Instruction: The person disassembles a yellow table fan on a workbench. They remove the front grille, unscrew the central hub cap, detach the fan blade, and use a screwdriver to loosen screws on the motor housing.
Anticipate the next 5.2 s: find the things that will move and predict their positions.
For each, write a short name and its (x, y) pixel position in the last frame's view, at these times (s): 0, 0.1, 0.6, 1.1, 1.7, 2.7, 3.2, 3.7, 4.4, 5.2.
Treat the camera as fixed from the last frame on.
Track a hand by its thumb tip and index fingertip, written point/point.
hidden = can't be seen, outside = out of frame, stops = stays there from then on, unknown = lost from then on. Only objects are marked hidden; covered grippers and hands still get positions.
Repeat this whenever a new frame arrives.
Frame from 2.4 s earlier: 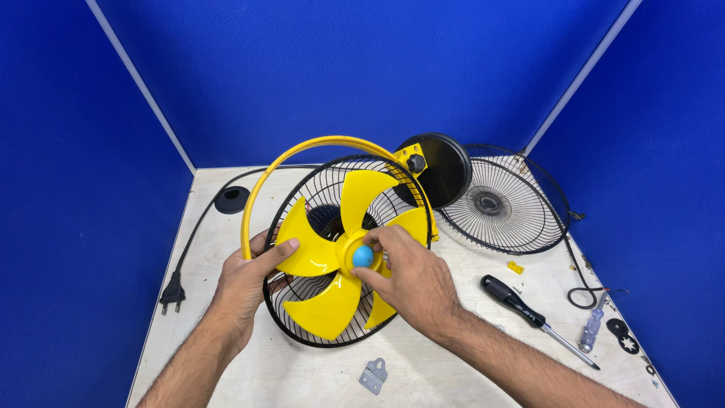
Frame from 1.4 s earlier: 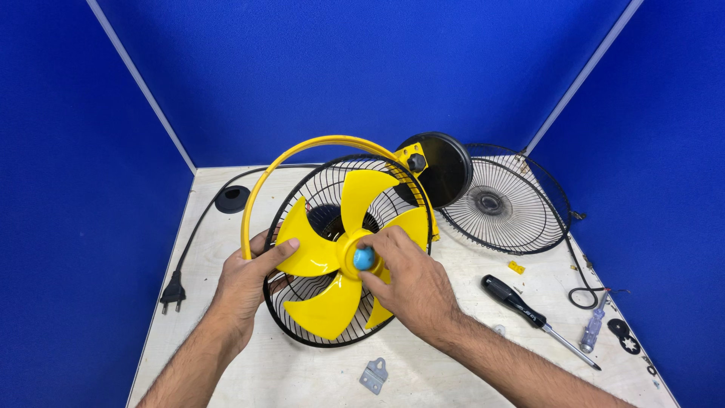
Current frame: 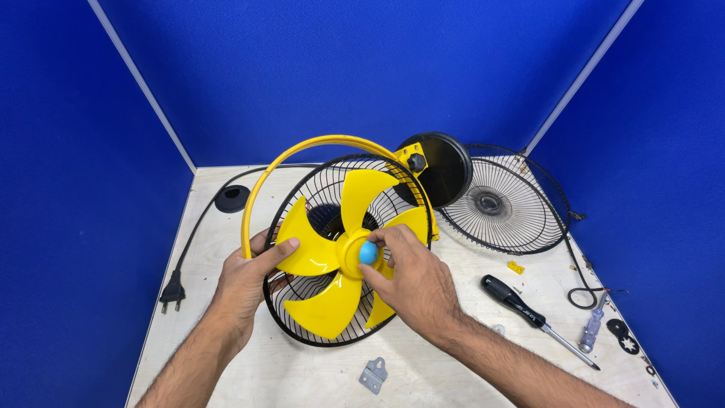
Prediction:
blue hub cap: (368, 253) (367, 255) (364, 257) (388, 259) (470, 275) (513, 267) (536, 268) (532, 263) (526, 259) (527, 259)
right hand: (364, 272)/(378, 241) (364, 274)/(376, 242) (361, 275)/(375, 248) (383, 272)/(396, 250) (473, 279)/(466, 282) (515, 272)/(517, 266) (540, 273)/(545, 269) (540, 281)/(543, 264) (519, 287)/(529, 262) (506, 273)/(509, 263)

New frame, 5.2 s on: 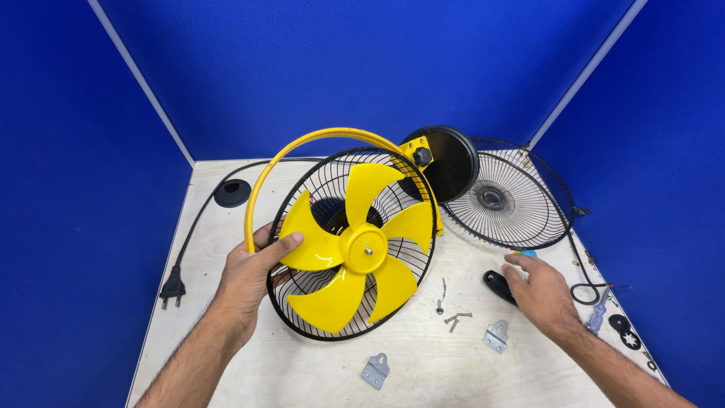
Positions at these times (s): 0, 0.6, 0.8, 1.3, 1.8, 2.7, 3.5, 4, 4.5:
yellow fan blade: (364, 248) (361, 245) (360, 242) (362, 236) (359, 236) (346, 230) (347, 231) (347, 234) (353, 242)
left hand: (296, 238)/(294, 233) (296, 227)/(292, 226) (287, 208)/(283, 212) (278, 171)/(294, 197) (282, 222)/(281, 258) (345, 267)/(307, 228) (348, 242)/(313, 241) (342, 245)/(313, 238) (334, 262)/(317, 241)
right hand: (508, 270)/(511, 260) (377, 250)/(386, 214) (370, 250)/(378, 214) (368, 254)/(383, 224) (371, 249)/(384, 231) (362, 227)/(349, 191) (366, 246)/(376, 224) (368, 241)/(373, 224) (375, 243)/(374, 229)

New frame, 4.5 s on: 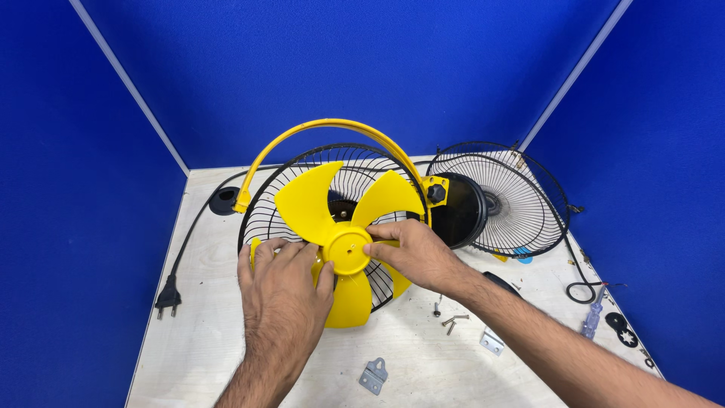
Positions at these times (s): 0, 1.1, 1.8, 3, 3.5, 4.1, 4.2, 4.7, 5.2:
yellow fan blade: (348, 249) (413, 253) (430, 211) (460, 171) (514, 163) (512, 173) (508, 171) (499, 196) (498, 202)
left hand: (329, 271)/(311, 250) (328, 263)/(332, 259) (359, 257)/(365, 259) (354, 275)/(358, 278) (330, 304)/(336, 302) (330, 305)/(339, 304) (332, 305)/(340, 305) (340, 311)/(350, 310) (344, 312)/(355, 311)
right hand: (370, 250)/(368, 235) (474, 240)/(474, 235) (521, 220)/(499, 222) (502, 247)/(490, 250) (544, 202)/(536, 206) (533, 212)/(522, 214) (530, 211)/(518, 214) (514, 225)/(503, 225) (517, 238)/(502, 238)

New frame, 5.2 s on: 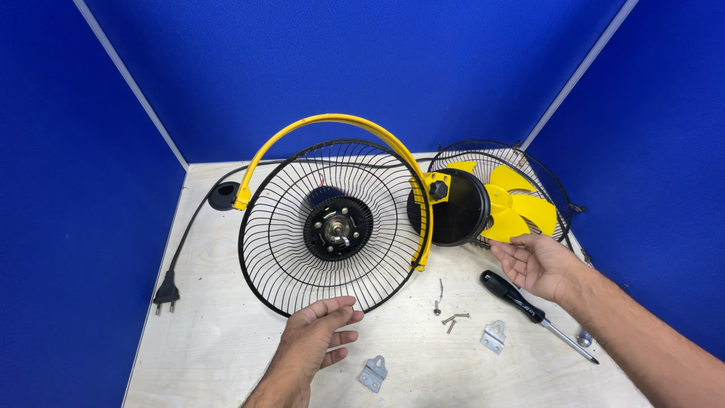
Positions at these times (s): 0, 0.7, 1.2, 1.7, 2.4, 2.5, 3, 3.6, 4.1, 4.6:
black-handled screwdriver: (534, 313) (534, 313) (508, 304) (480, 277) (388, 298) (390, 295) (391, 291) (376, 282) (376, 282) (370, 282)
left hand: (344, 310)/(354, 309) (340, 234)/(342, 245) (351, 233)/(352, 239) (347, 231)/(349, 236) (338, 234)/(356, 235) (340, 234)/(356, 235) (345, 233)/(355, 237) (346, 232)/(357, 236) stops
right hand: (519, 239)/(504, 239) (506, 284)/(510, 272) (502, 309)/(502, 283) (500, 243)/(500, 235) (421, 292)/(411, 317) (408, 300)/(400, 323) (401, 283)/(392, 318) (381, 280)/(379, 313) (375, 298)/(386, 320) (377, 285)/(366, 310)

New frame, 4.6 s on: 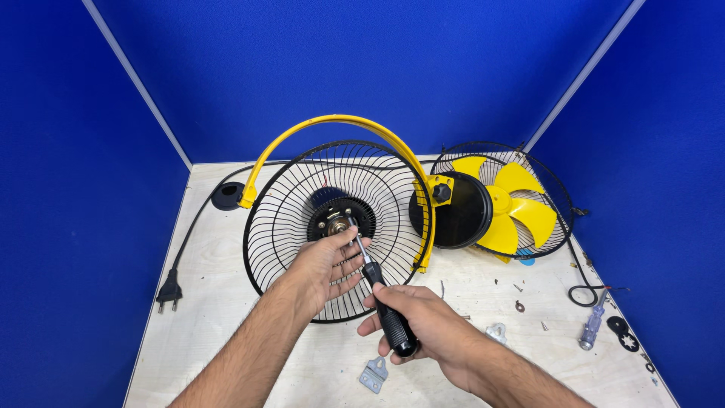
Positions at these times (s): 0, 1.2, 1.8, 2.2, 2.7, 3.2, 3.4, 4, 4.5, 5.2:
black-handled screwdriver: (377, 282) (376, 274) (389, 259) (386, 252) (384, 255) (387, 264) (387, 256) (388, 267) (389, 259) (387, 267)
right hand: (380, 286)/(369, 311) (385, 269)/(361, 296) (404, 254)/(382, 274) (400, 247)/(383, 262) (395, 247)/(375, 272) (390, 263)/(385, 292) (399, 248)/(374, 276) (377, 263)/(384, 279) (388, 244)/(382, 268) (400, 252)/(372, 280)

